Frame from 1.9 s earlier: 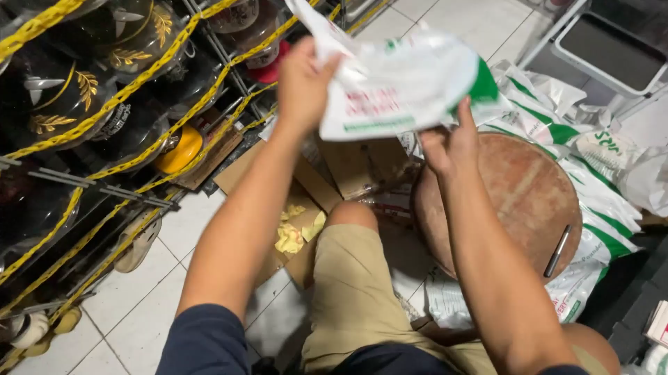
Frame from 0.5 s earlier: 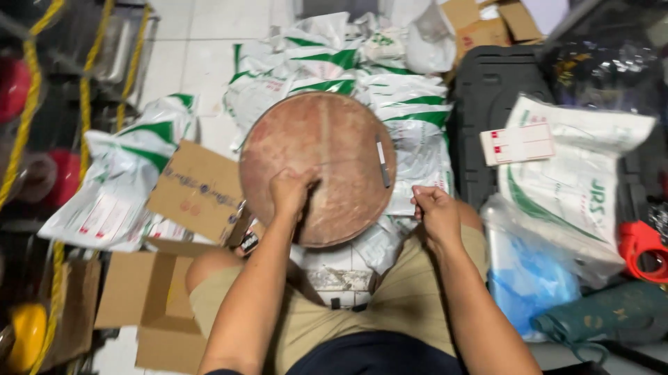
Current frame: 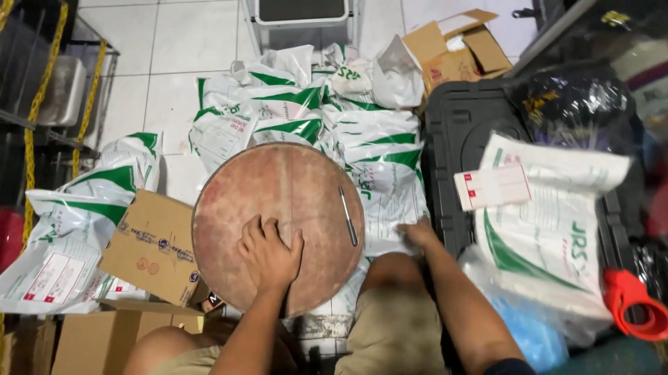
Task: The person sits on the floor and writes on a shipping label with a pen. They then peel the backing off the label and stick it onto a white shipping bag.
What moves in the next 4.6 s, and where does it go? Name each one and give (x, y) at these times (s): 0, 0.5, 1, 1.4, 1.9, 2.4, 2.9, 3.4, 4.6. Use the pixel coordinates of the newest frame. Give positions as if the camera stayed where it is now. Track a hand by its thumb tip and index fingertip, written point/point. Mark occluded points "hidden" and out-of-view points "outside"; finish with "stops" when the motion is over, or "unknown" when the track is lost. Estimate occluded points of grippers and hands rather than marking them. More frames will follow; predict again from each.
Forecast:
white and green One Pounder shipping bag: (384, 187) (384, 190) (383, 188) (415, 198) (250, 247) (252, 266) (262, 238) (251, 259) (262, 253)
left hand: (300, 232)/(275, 222) (294, 231)/(270, 221) (296, 228)/(272, 219) (290, 219)/(276, 209) (266, 282)/(266, 272) (295, 272)/(271, 240) (298, 300)/(294, 279) (292, 268)/(284, 281) (304, 278)/(308, 270)
right hand: (391, 225)/(409, 214) (417, 225)/(418, 217) (418, 173)/(423, 180) (461, 98)/(446, 100) (334, 212)/(336, 207) (324, 259)/(343, 230) (347, 237)/(370, 218) (303, 291)/(309, 284) (308, 270)/(311, 274)

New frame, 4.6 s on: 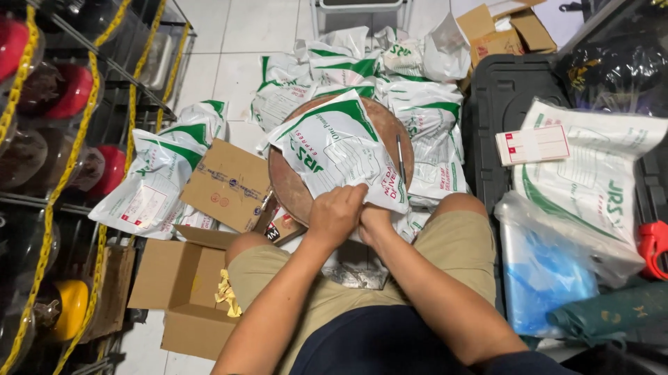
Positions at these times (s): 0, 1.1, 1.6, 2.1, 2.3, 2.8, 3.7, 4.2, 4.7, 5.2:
white and green One Pounder shipping bag: (336, 151) (335, 153) (331, 157) (328, 169) (331, 174) (330, 161) (324, 159) (322, 150) (318, 142) (315, 141)
left hand: (359, 194)/(363, 187) (359, 166)/(364, 160) (329, 226)/(335, 222) (344, 219)/(337, 194) (343, 225)/(338, 203) (344, 233)/(331, 186) (261, 203)/(245, 188) (339, 208)/(314, 181) (332, 226)/(328, 225) (295, 215)/(293, 221)
right hand: (356, 205)/(357, 209) (363, 204)/(364, 204) (341, 254)/(338, 248) (370, 221)/(377, 215) (377, 231)/(383, 221) (380, 223)/(381, 220) (341, 239)/(346, 198) (339, 206)/(336, 181) (328, 190)/(329, 172) (335, 188)/(333, 169)

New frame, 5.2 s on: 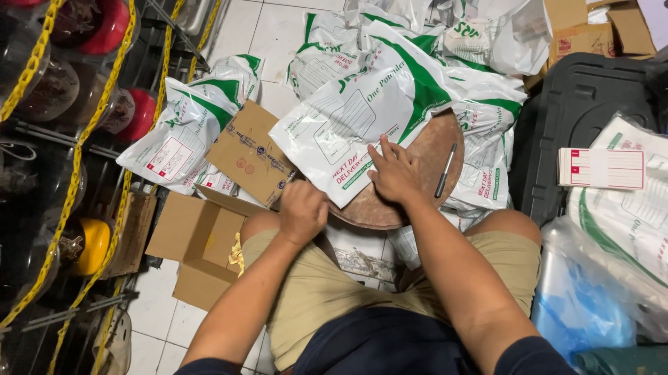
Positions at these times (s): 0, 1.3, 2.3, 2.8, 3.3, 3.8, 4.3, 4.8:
white and green One Pounder shipping bag: (360, 115) (343, 119) (343, 119) (343, 119) (343, 119) (343, 115) stops
red and white shipping label: hidden (578, 166) (584, 172) outside (475, 119) (384, 181) (388, 180) (389, 175)
black and silver pen: (446, 171) (446, 171) (446, 171) (446, 171) (446, 171) (446, 156) (450, 166) (427, 181)
left hand: (327, 193)/(323, 199) (428, 204)/(425, 172) (426, 199)/(423, 168) (425, 201)/(422, 172) (394, 189)/(394, 170) (344, 188)/(340, 172) (371, 198)/(367, 181) (412, 196)/(417, 186)
right hand: (371, 170)/(372, 149) (591, 177)/(607, 171) (613, 185)/(607, 199) outside (506, 131)/(514, 124) (416, 173)/(429, 168) (443, 177)/(461, 164) (417, 181)/(421, 184)

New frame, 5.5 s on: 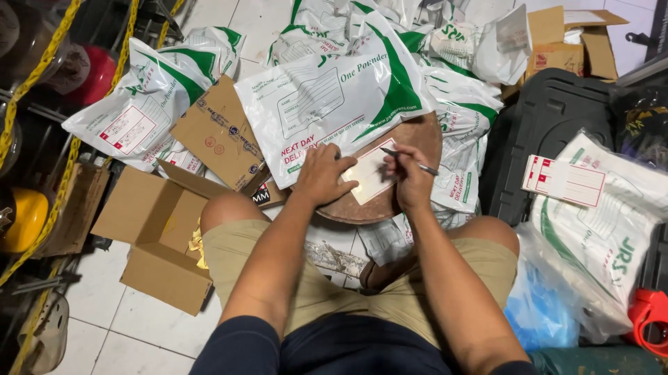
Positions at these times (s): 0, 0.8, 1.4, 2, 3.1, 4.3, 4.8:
black and silver pen: (409, 160) (391, 157) (380, 159) stops
right hand: (402, 155)/(397, 147) (379, 159)/(376, 153) (370, 165)/(366, 157) (367, 166)/(367, 164) (368, 164)/(368, 165) (370, 163)/(373, 164) (372, 160)/(375, 164)

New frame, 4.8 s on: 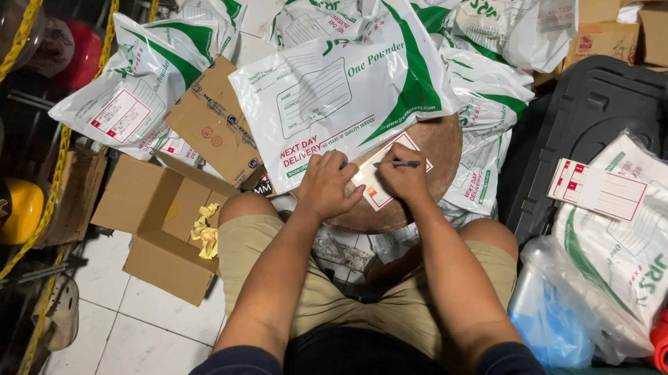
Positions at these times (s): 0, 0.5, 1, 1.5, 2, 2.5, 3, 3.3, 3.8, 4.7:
black and silver pen: (397, 164) (401, 158) (402, 157) (403, 156) (405, 157) (414, 155) (413, 155) (414, 155) (435, 144) (397, 168)
right hand: (384, 164)/(387, 168) (389, 163)/(387, 159) (390, 161)/(388, 157) (391, 159)/(389, 156) (392, 159)/(391, 156) (401, 155)/(400, 152) (401, 157)/(399, 153) (401, 156)/(400, 152) (423, 141)/(422, 135) (384, 170)/(382, 167)

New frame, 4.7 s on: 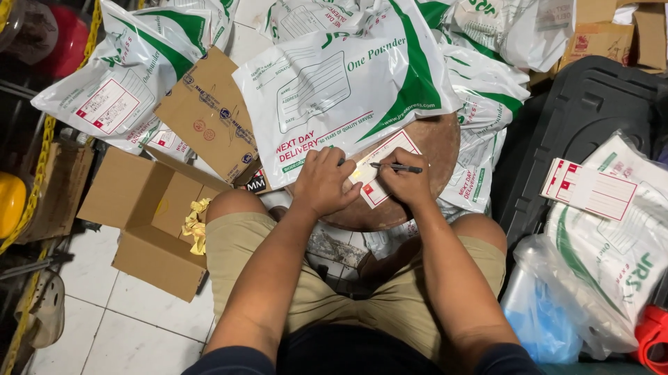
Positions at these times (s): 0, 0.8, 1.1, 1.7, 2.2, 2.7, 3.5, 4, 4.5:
black and silver pen: (397, 167) (399, 166) (400, 166) (402, 166) (412, 158) (411, 158) (426, 150) (394, 176) (394, 175)
right hand: (384, 168)/(382, 165) (387, 168)/(386, 165) (388, 168)/(388, 166) (389, 168)/(389, 165) (400, 158)/(400, 154) (398, 161)/(396, 156) (410, 149)/(409, 142) (383, 179)/(380, 176) (382, 175)/(380, 173)

